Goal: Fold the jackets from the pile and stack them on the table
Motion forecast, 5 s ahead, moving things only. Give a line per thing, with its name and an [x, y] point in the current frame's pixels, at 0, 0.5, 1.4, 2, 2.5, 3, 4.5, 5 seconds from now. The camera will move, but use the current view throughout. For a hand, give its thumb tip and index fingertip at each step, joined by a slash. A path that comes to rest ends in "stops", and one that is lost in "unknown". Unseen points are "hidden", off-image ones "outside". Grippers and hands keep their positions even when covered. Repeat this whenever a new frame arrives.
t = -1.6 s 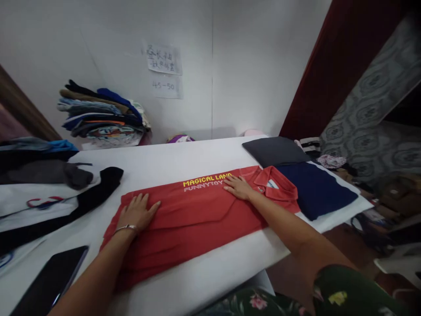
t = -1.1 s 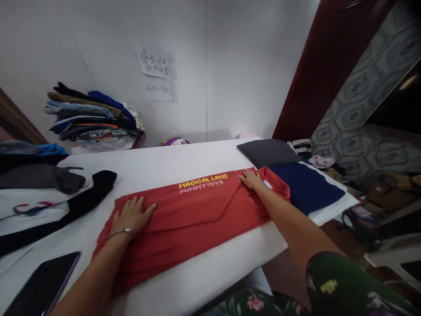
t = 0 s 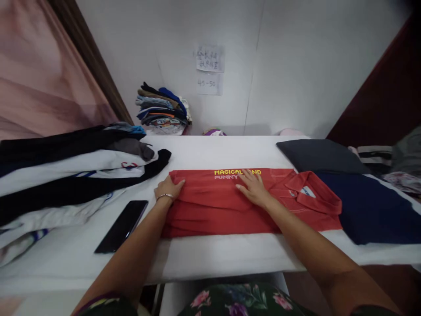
red long-sleeved polo shirt: [242, 202] [243, 202] [236, 198] [229, 195] stops
left hand: [185, 179]/[172, 179] [183, 182]/[172, 181] [183, 197]/[182, 186] [192, 214]/[197, 204] [188, 213]/[196, 204] [188, 210]/[198, 202] [201, 201]/[195, 195] [199, 201]/[193, 197]
right hand: [238, 186]/[238, 176] [235, 193]/[235, 184] [239, 199]/[235, 188] [289, 229]/[281, 214] [273, 208]/[271, 199] [266, 195]/[268, 198] [254, 190]/[256, 190] [256, 187]/[256, 189]

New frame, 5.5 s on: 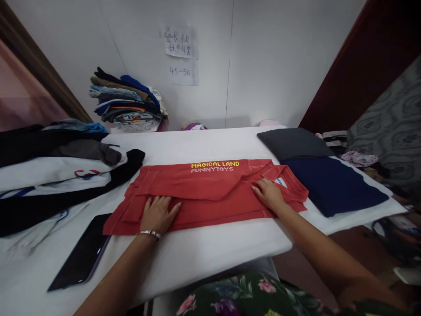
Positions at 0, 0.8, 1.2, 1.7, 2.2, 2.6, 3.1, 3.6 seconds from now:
left hand: [180, 203]/[174, 202] [173, 197]/[181, 186] [175, 197]/[183, 183] [174, 200]/[180, 197] [174, 199]/[180, 198] [159, 201]/[171, 186] [159, 202]/[165, 186] [182, 185]/[175, 176]
right hand: [253, 186]/[254, 186] [251, 178]/[245, 174] [247, 176]/[241, 174] [250, 178]/[243, 176] [224, 170]/[226, 162] [223, 174]/[225, 167] [223, 174]/[225, 167] [228, 171]/[231, 165]

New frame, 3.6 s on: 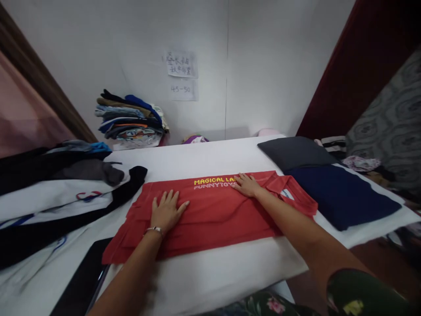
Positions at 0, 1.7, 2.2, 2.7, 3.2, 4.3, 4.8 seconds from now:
red long-sleeved polo shirt: [217, 211] [217, 211] [217, 211] [217, 211] [217, 211] [231, 213] [232, 211]
right hand: [232, 185]/[234, 177] [279, 212]/[280, 198] [268, 209]/[268, 194] [240, 195]/[243, 185] [241, 198]/[243, 188] [215, 207]/[215, 193] [215, 207]/[215, 194]

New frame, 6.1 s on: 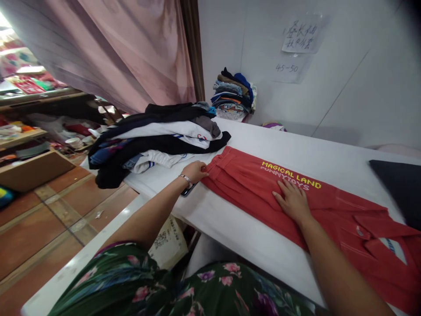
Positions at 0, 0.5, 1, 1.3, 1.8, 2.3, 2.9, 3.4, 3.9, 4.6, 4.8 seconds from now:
red long-sleeved polo shirt: [288, 204] [288, 205] [287, 204] [288, 202] [286, 201] [282, 201] [279, 198] [273, 196] [274, 196] [282, 193] [282, 193]
left hand: [208, 174]/[206, 169] [204, 170]/[204, 171] [212, 155]/[211, 158] [227, 149]/[224, 152] [232, 149]/[228, 148] [230, 149]/[226, 146] [248, 165]/[245, 157] stops
right hand: [275, 192]/[278, 182] [275, 193]/[277, 183] [274, 193]/[276, 183] [274, 193]/[276, 183] [273, 192]/[276, 182] [273, 192]/[276, 181] [272, 191]/[275, 180] [339, 187]/[337, 185] [352, 192]/[356, 200] [310, 184]/[315, 177] [317, 186]/[324, 181]

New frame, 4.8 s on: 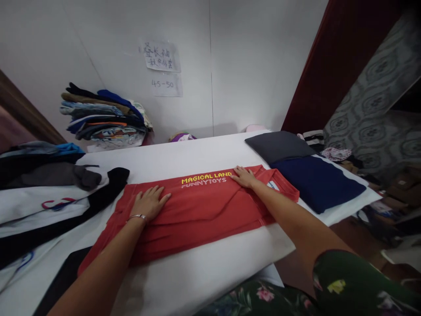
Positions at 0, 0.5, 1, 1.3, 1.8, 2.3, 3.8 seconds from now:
red long-sleeved polo shirt: [208, 206] [208, 206] [208, 206] [208, 206] [208, 206] [208, 206] [215, 211]
left hand: [168, 195]/[165, 187] [169, 195]/[165, 187] [170, 194]/[164, 186] [169, 194]/[164, 187] [169, 194]/[164, 187] [170, 194]/[165, 188] [133, 199]/[131, 202]
right hand: [231, 176]/[233, 169] [242, 174]/[246, 168] [259, 205]/[254, 192] [261, 203]/[257, 190] unknown

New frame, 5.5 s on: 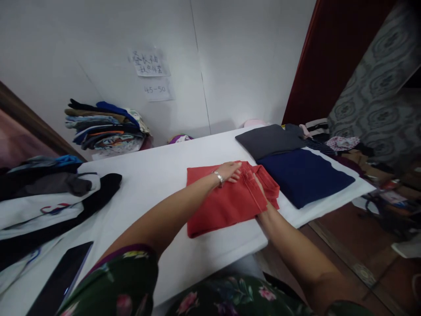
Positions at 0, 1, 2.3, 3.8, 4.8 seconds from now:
red long-sleeved polo shirt: [229, 197] [239, 193] [233, 196] [234, 195] [201, 199]
left hand: [240, 165]/[240, 169] [259, 180]/[254, 171] [216, 172]/[211, 170] [207, 185]/[196, 180] [171, 187]/[178, 191]
right hand: [251, 171]/[238, 173] [264, 169]/[266, 160] [239, 170]/[242, 164] [272, 199]/[278, 187] [244, 231]/[239, 228]

